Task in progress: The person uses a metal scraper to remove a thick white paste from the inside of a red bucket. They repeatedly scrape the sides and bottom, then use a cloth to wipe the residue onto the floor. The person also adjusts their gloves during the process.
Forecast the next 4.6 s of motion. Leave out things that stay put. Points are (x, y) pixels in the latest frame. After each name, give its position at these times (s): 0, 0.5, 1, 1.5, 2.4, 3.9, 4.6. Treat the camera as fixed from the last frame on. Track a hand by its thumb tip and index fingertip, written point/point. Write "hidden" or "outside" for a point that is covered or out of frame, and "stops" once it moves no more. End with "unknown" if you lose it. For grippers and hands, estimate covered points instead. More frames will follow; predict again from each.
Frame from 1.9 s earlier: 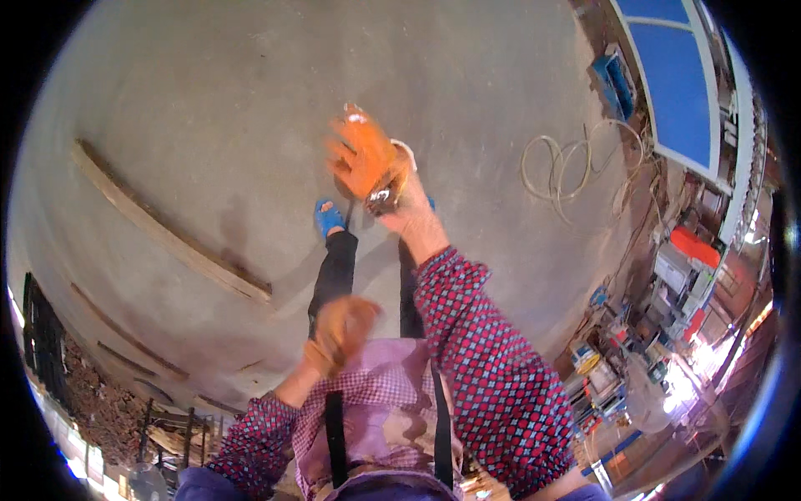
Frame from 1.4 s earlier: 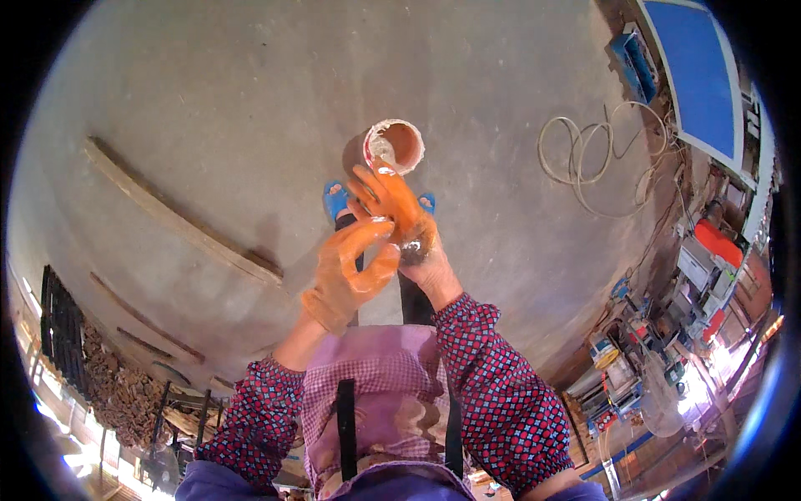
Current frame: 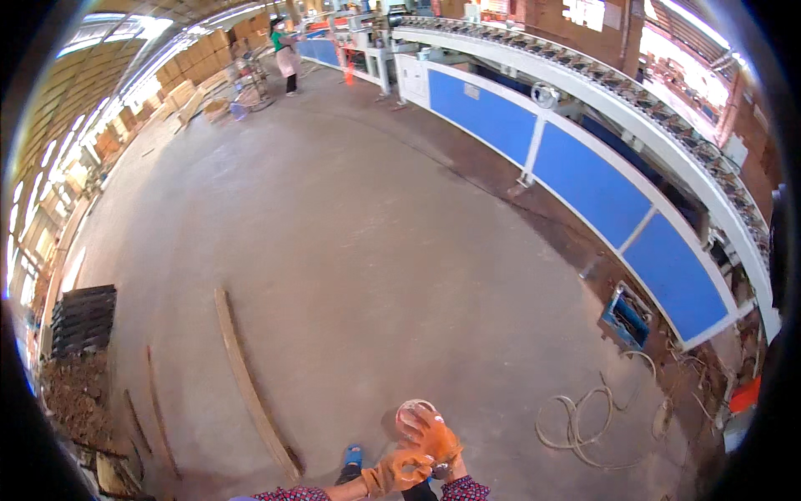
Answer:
long thin metal scraper: (385, 454) (385, 454) (385, 454) (385, 454) hidden (424, 440) (417, 444)
left hand: (419, 468)/(428, 457) (375, 441)/(385, 431) (357, 466)/(372, 460) (293, 412)/(300, 402) (399, 408)/(401, 402) (400, 416)/(405, 414) (407, 447)/(407, 448)
right hand: (433, 419)/(416, 409) (465, 444)/(466, 421) (412, 468)/(420, 438) (521, 490)/(515, 475) (420, 449)/(421, 446) (442, 460)/(441, 453) (443, 476)/(441, 463)

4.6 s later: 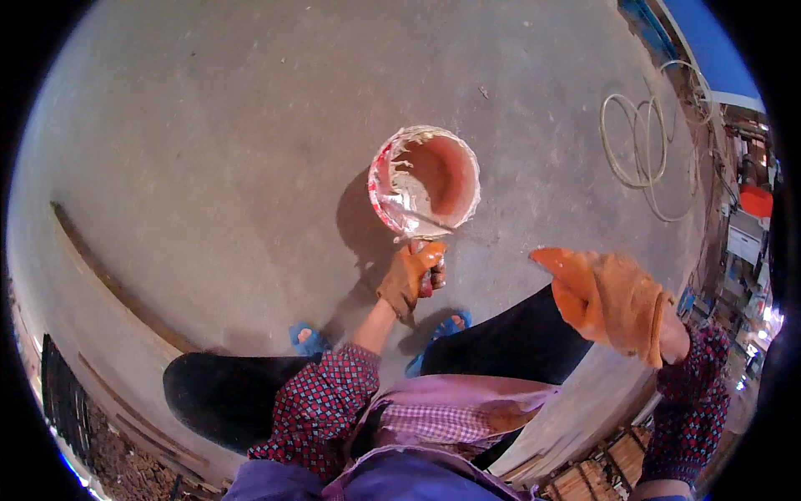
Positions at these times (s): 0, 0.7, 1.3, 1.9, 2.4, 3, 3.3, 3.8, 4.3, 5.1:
red plastic bucket with handle: (423, 182) (422, 183) (419, 179) (417, 172) (418, 174) (412, 176) (411, 172) (411, 166) (418, 176) (442, 182)
long thin metal scraper: (461, 233) (442, 235) (404, 255) (441, 264) (416, 242) (399, 262) (422, 251) (511, 254) (523, 257) (538, 262)
left hand: (439, 247)/(439, 248) (442, 251)/(442, 255) (436, 238)/(444, 237) (451, 234)/(453, 236) (452, 231)/(453, 233) (449, 233)/(448, 237) (444, 226)/(450, 226) (413, 216)/(434, 227) (411, 216)/(429, 225) (394, 206)/(404, 220)
right hand: (590, 312)/(577, 278) (501, 293)/(500, 279) (426, 337)/(432, 311) (476, 331)/(475, 302) (440, 315)/(441, 294) (411, 329)/(417, 310) (451, 305)/(449, 287) (552, 264)/(541, 263) (582, 210)/(574, 200) (576, 229)/(564, 213)

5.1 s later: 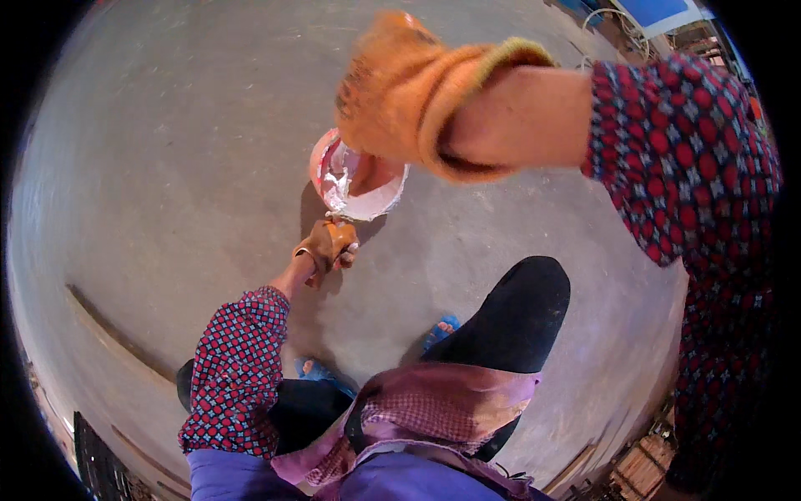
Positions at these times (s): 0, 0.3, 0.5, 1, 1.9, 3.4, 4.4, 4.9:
red plastic bucket with handle: (358, 175) (365, 167) (363, 167) (393, 170) (394, 172) (383, 180) (372, 195) (379, 157)
long thin metal scraper: (363, 169) (326, 137) (313, 112) (372, 126) (404, 84) (413, 110) (426, 134) (414, 102)
left hand: (332, 216)/(344, 228) (337, 213)/(347, 227) (347, 218)/(354, 234) (346, 218)/(343, 214) (338, 231)/(339, 223) (325, 229)/(322, 219) (322, 238)/(320, 234) (327, 207)/(326, 202)
right hand: (440, 139)/(424, 131) (425, 135)/(418, 126) (414, 120)/(412, 113) (434, 49)/(441, 42) (446, 12)/(458, 3) (535, 87)/(529, 75) (501, 106)/(507, 105) (486, 99)/(495, 92)

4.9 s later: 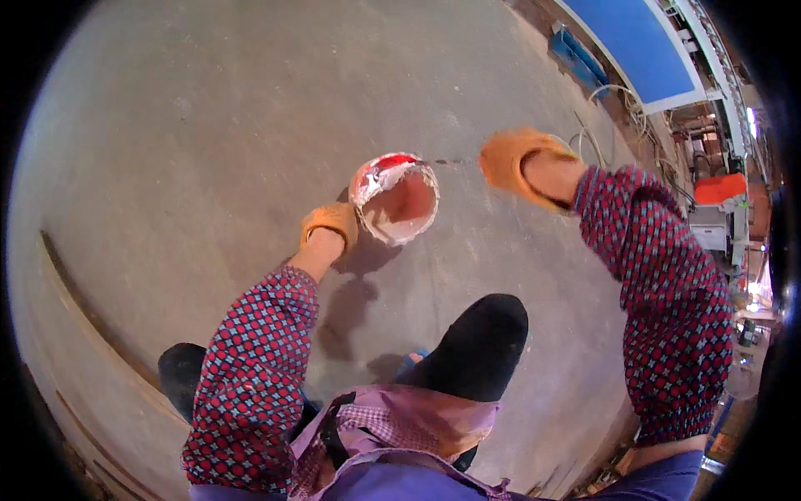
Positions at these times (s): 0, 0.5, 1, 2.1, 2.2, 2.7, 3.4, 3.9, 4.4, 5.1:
red plastic bucket with handle: (394, 197) (403, 214) (391, 213) (391, 219) (385, 217) (393, 228) (378, 225) (365, 226) (366, 229) (359, 227)
long thin metal scraper: (439, 163) (469, 221) (406, 263) (471, 218) (467, 215) (458, 246) (438, 270) (465, 217) (458, 220) (450, 223)
left hand: (346, 234)/(343, 228) (366, 259)/(367, 255) (398, 276)/(390, 274) (379, 268)/(372, 275) (370, 264)/(363, 274) (367, 279)/(358, 283) (353, 261)/(355, 274) (342, 264)/(342, 281) (342, 285)/(339, 292) (347, 287)/(342, 287)
right hand: (494, 171)/(501, 164) (503, 251)/(507, 257) (422, 291)/(424, 298) (539, 234)/(537, 234) (537, 234)/(534, 234) (486, 270)/(489, 276) (459, 312)/(459, 311) (525, 224)/(524, 224) (408, 332)/(407, 330) (496, 236)/(502, 239)

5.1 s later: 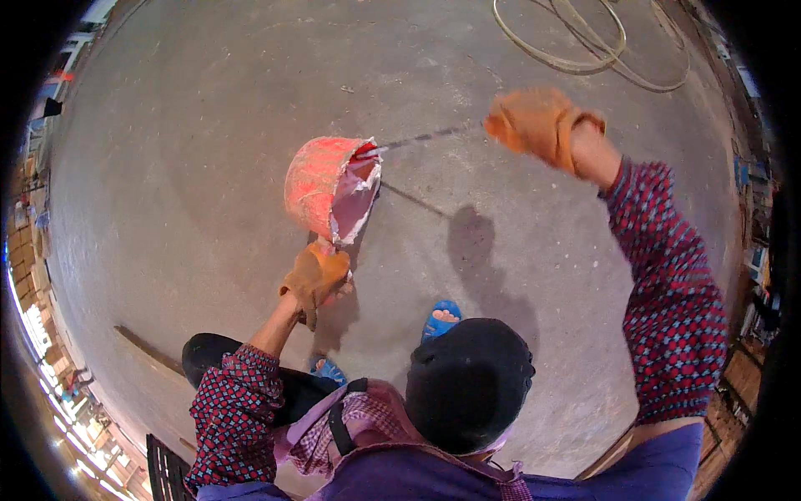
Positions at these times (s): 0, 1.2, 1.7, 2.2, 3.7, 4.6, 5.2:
long thin metal scraper: (428, 137) (393, 238) (421, 184) (424, 188) (398, 250) (400, 263) (380, 282)
left hand: (344, 262)/(342, 262) (355, 269)/(357, 253) (341, 249)/(340, 247) (351, 245)/(347, 251) (358, 237)/(357, 234) (373, 254)/(372, 251) (355, 246)/(372, 246)
right hand: (501, 129)/(515, 130) (450, 301)/(460, 301) (494, 206)/(498, 205) (472, 199)/(493, 211) (483, 265)/(477, 282) (473, 297)/(452, 270) (432, 339)/(433, 315)

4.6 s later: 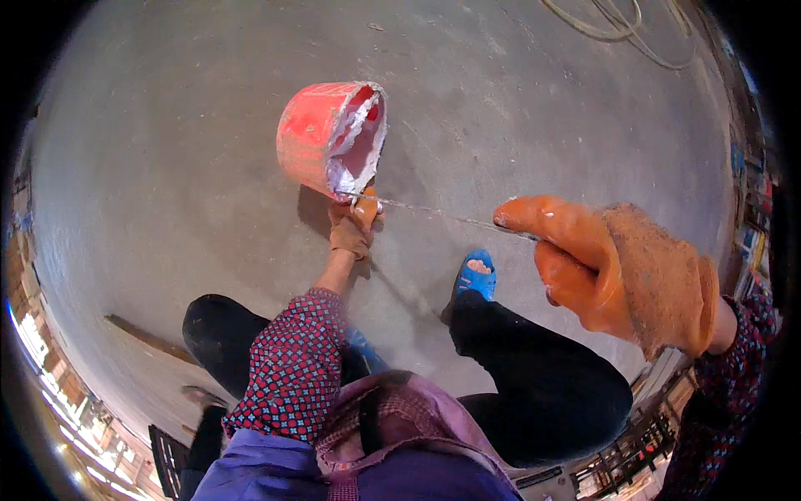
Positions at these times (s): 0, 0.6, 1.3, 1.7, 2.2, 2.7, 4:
red plastic bucket with handle: (333, 139) (322, 150) (316, 141) (340, 140) (321, 146) (329, 146) (335, 125)
long thin metal scraper: (434, 212) (394, 243) (373, 253) (435, 233) (396, 235) (385, 230) (426, 208)
left hand: (367, 213)/(366, 210) (346, 204)/(366, 203) (350, 191)/(372, 181) (367, 192)/(381, 185) (367, 200)/(380, 194) (360, 194)/(372, 186) (351, 178)/(373, 183)
right hand: (545, 260)/(513, 222) (474, 320)/(471, 286) (431, 346)/(434, 311) (528, 286)/(526, 267) (533, 283)/(520, 257) (457, 288)/(453, 268) (542, 255)/(522, 237)

